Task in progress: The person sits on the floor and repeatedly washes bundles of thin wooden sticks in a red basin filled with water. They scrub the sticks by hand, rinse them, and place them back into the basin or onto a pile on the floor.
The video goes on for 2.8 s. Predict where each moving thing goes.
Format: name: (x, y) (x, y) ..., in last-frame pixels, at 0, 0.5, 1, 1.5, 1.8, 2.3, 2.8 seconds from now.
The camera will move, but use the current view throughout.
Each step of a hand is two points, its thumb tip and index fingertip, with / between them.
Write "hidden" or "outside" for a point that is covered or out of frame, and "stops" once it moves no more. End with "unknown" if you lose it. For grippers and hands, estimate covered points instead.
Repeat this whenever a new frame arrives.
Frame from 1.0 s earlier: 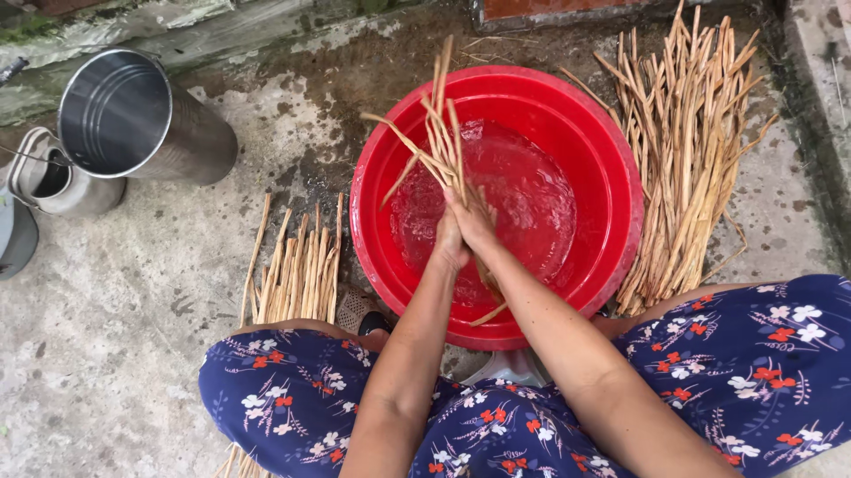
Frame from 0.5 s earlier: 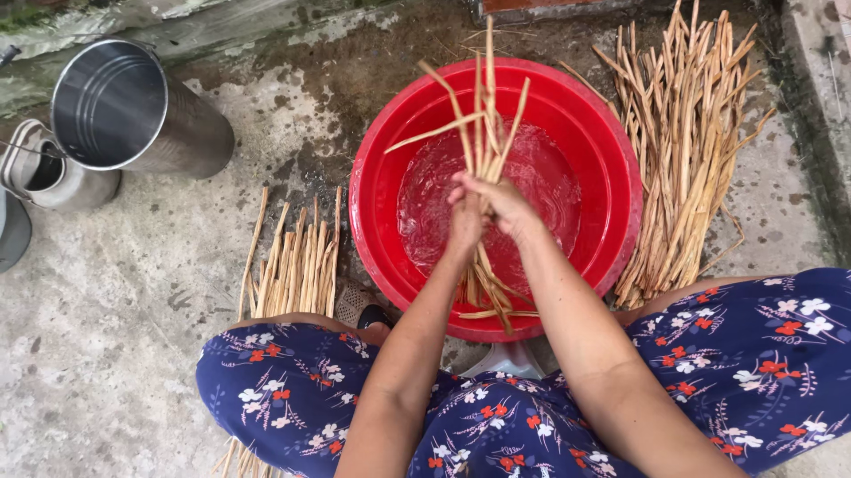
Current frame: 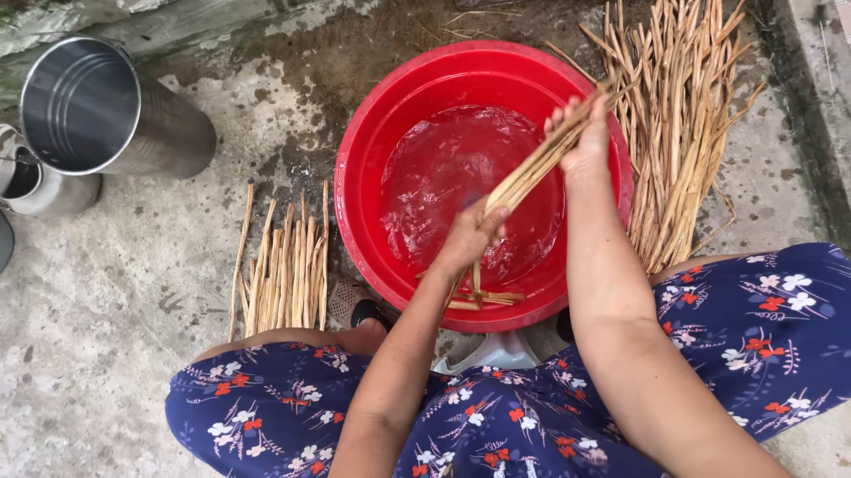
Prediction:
bundle of thin tan sticks: (512, 193) (509, 202) (443, 187) (519, 200) (381, 170) (403, 178) (501, 162)
left hand: (504, 206)/(507, 195) (511, 216)/(508, 233) (456, 186)/(465, 200) (508, 223)/(513, 234) (401, 168)/(407, 159) (365, 115)/(373, 102) (503, 212)/(497, 191)
right hand: (609, 91)/(573, 102) (523, 122)/(520, 114) (467, 139)/(447, 140) (595, 74)/(576, 83) (401, 222)/(404, 167) (422, 225)/(427, 227) (496, 136)/(483, 147)

